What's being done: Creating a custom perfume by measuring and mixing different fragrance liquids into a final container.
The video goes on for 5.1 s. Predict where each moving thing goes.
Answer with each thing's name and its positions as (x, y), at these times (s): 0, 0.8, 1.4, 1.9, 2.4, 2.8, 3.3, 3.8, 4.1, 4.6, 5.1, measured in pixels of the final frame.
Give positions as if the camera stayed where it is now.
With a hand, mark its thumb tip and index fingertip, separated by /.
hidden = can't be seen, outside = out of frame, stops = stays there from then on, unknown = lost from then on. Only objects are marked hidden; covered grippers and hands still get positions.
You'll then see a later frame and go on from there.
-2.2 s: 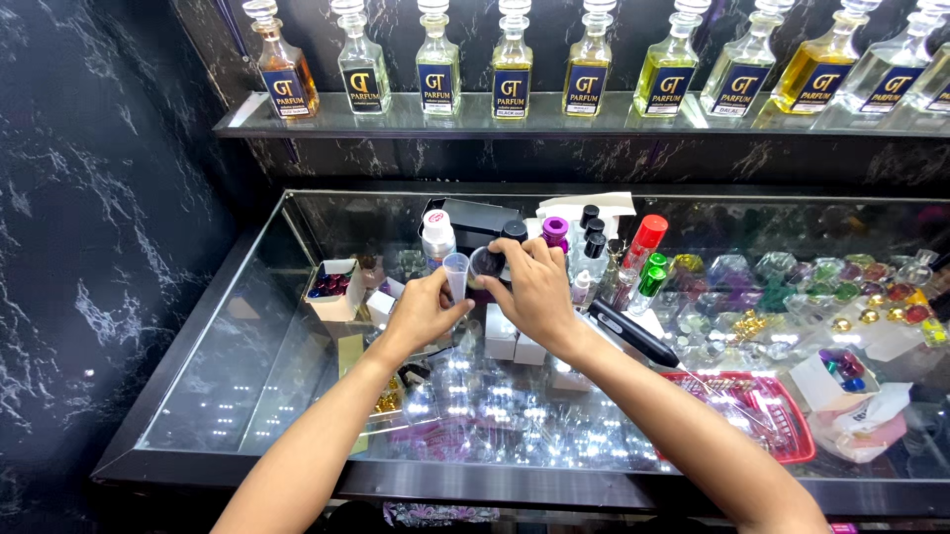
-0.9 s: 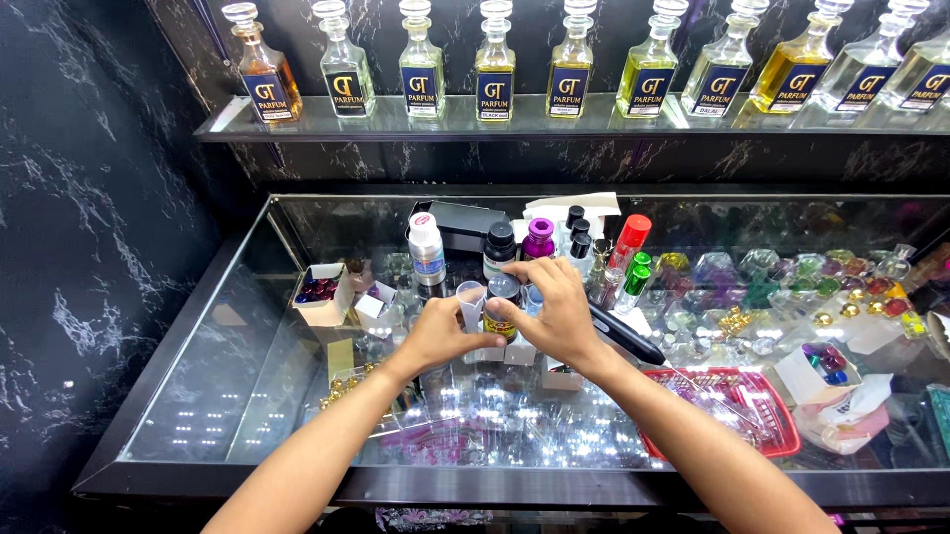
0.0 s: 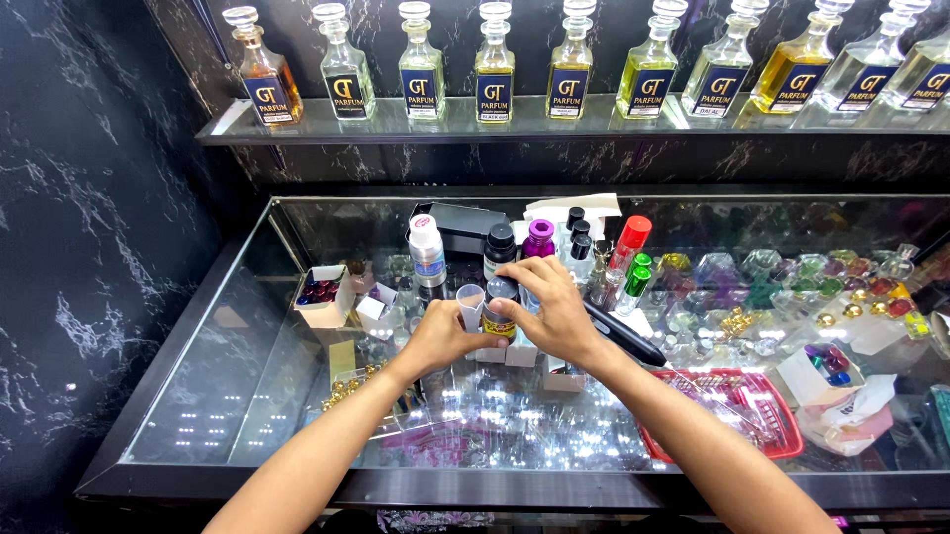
right hand: (492, 303)/(495, 271) (491, 305)/(494, 274) (492, 302)/(495, 273) (500, 301)/(485, 276) (499, 304)/(500, 288) (497, 303)/(501, 280) (507, 301)/(499, 273) (495, 305)/(508, 281) (495, 306)/(505, 279) (508, 300)/(497, 267) (515, 297)/(499, 260)

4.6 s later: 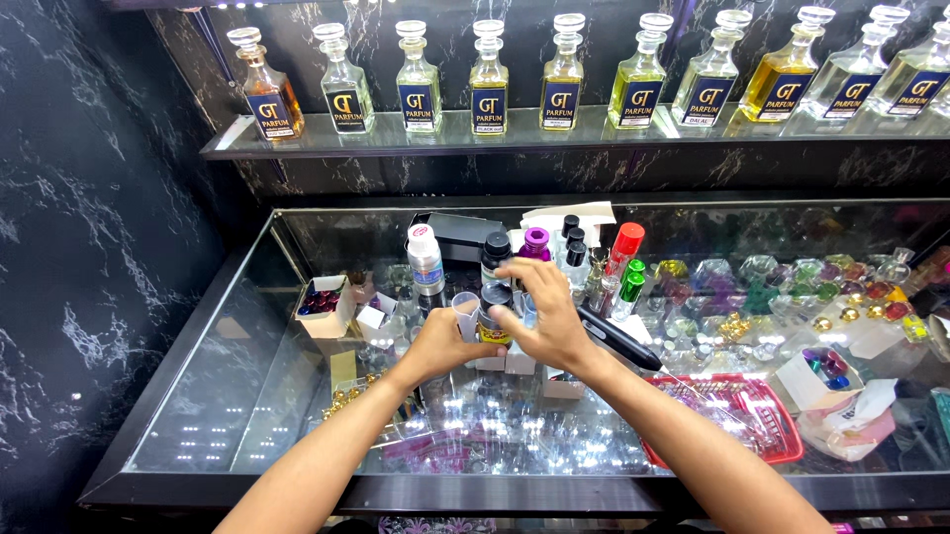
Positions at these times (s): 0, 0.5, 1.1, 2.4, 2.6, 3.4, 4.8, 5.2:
black screw cap: (496, 297) (495, 293) (522, 293) (516, 343) stops
left hand: (505, 357)/(494, 324) (505, 357)/(493, 323) (505, 355)/(497, 317) (493, 340)/(484, 301) (493, 344)/(484, 297) (498, 342)/(494, 292) (500, 348)/(500, 301) (499, 347)/(500, 303)
right hand: (504, 305)/(492, 273) (510, 302)/(494, 266) (523, 307)/(510, 271) (530, 322)/(515, 289) (533, 320)/(523, 292) (523, 302)/(510, 273) (490, 291)/(518, 289) (489, 295)/(519, 292)

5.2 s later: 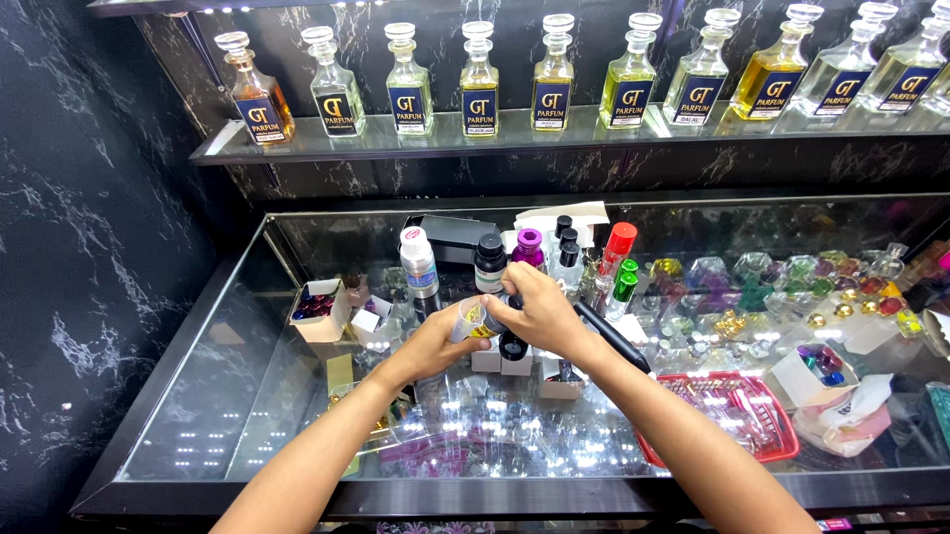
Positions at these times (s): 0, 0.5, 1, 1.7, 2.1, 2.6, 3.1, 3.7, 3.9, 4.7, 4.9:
translucent inner bottle plug: hidden hidden hidden (496, 293) (497, 292) (498, 289) (520, 301) (508, 319) (511, 339) stops
right hand: (484, 297)/(513, 293) (485, 298)/(510, 294) (484, 301)/(511, 296) (501, 288)/(500, 295) (501, 286)/(505, 293) (500, 284)/(505, 292) (518, 298)/(526, 303) (510, 323)/(517, 329) (535, 287)/(543, 291) (561, 325)/(577, 325) (563, 335)/(576, 330)

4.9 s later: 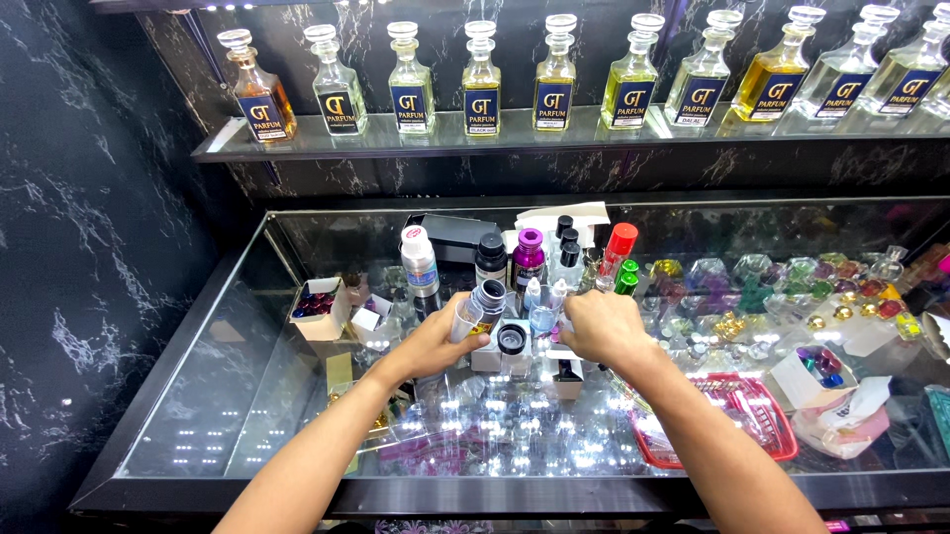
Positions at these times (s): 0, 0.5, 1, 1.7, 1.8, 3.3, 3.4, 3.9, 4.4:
metal bottle with yellow label: (484, 313) (483, 313) (486, 315) (481, 316) (481, 317) (489, 322) (492, 321) (489, 332) (488, 334)
plastic syringe with long needle: hidden (565, 318) (560, 284) (542, 273) (542, 272) (530, 255) (531, 252) (508, 252) (487, 264)
left hand: (493, 339)/(487, 302) (493, 340)/(487, 301) (495, 346)/(492, 307) (491, 340)/(491, 312) (488, 339)/(495, 313) (488, 345)/(493, 322) (483, 341)/(488, 326) (499, 354)/(507, 332) (496, 364)/(502, 338)
right hand: (564, 335)/(576, 330) (574, 335)/(584, 323) (550, 275)/(552, 260) (555, 256)/(572, 229) (557, 255)/(574, 228) (539, 248)/(566, 209) (532, 245)/(557, 207) (505, 236)/(506, 206) (485, 224)/(467, 233)

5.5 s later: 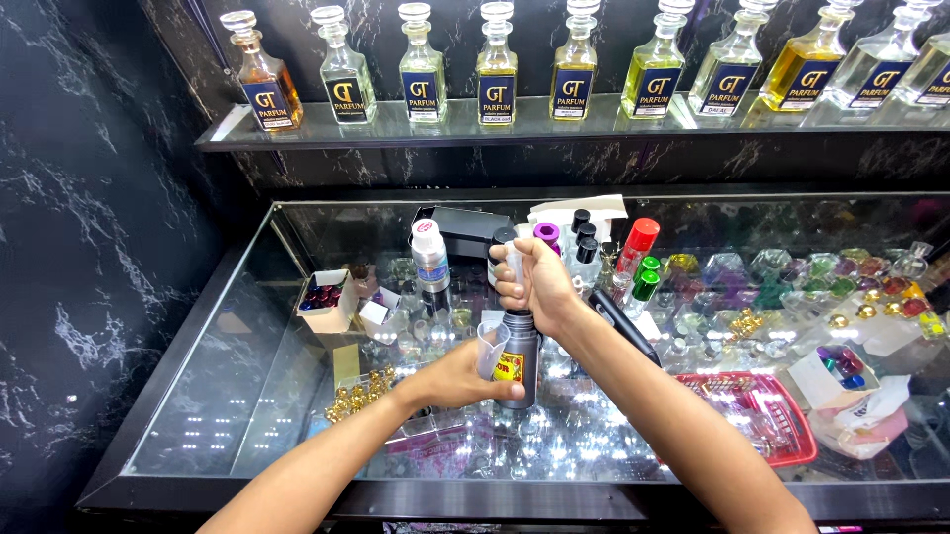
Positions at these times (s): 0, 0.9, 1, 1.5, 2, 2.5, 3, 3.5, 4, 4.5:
right hand: (512, 239)/(495, 251) (515, 234)/(490, 245) (513, 233)/(491, 243) (506, 233)/(483, 243) (510, 227)/(488, 226) (514, 228)/(485, 232) (515, 227)/(491, 229) (518, 222)/(493, 221) (524, 221)/(496, 231) (510, 226)/(487, 225)

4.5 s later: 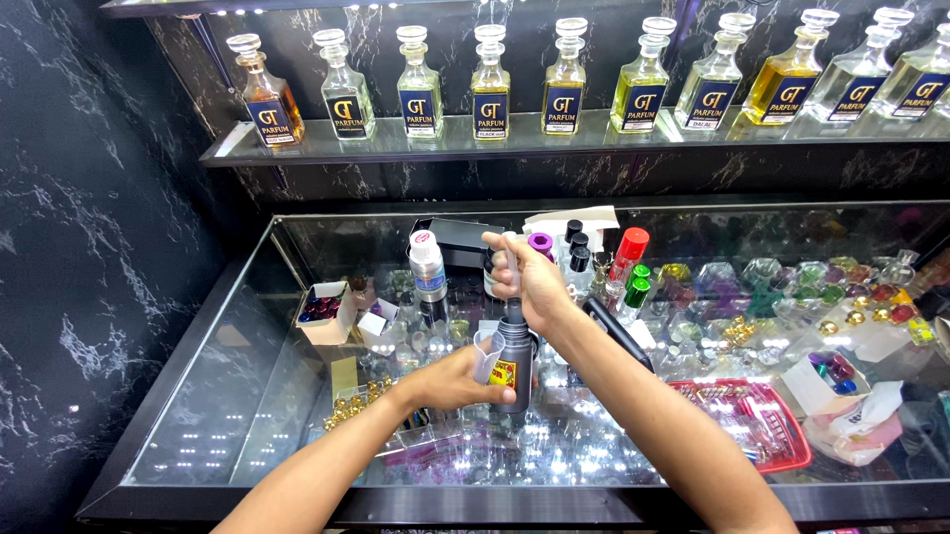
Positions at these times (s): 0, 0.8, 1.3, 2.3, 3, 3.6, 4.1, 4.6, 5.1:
clear plastic measuring cup: (487, 355) (485, 353) (488, 356) (478, 339) (459, 325) stops
metal bottle with yellow label: (511, 366) (509, 364) (509, 359) (491, 333) stops
plastic syringe with long needle: (514, 282) (516, 283) (547, 281) (557, 277) (561, 278) (576, 273) (581, 272) (562, 279) (557, 283)
left hand: (515, 404)/(525, 362) (505, 399)/(514, 361) (516, 398)/(523, 354) (504, 363)/(499, 319) (503, 354)/(495, 314) (489, 361)/(489, 318) (484, 354)/(492, 293) (483, 357)/(491, 302) (482, 363)/(490, 317)
right hand: (505, 236)/(483, 236) (508, 254)/(506, 237) (580, 244)/(554, 253) (565, 268)/(612, 242) (573, 267)/(622, 245) (590, 259)/(638, 244) (602, 256)/(645, 247) (577, 266)/(623, 250) (563, 274)/(605, 249)

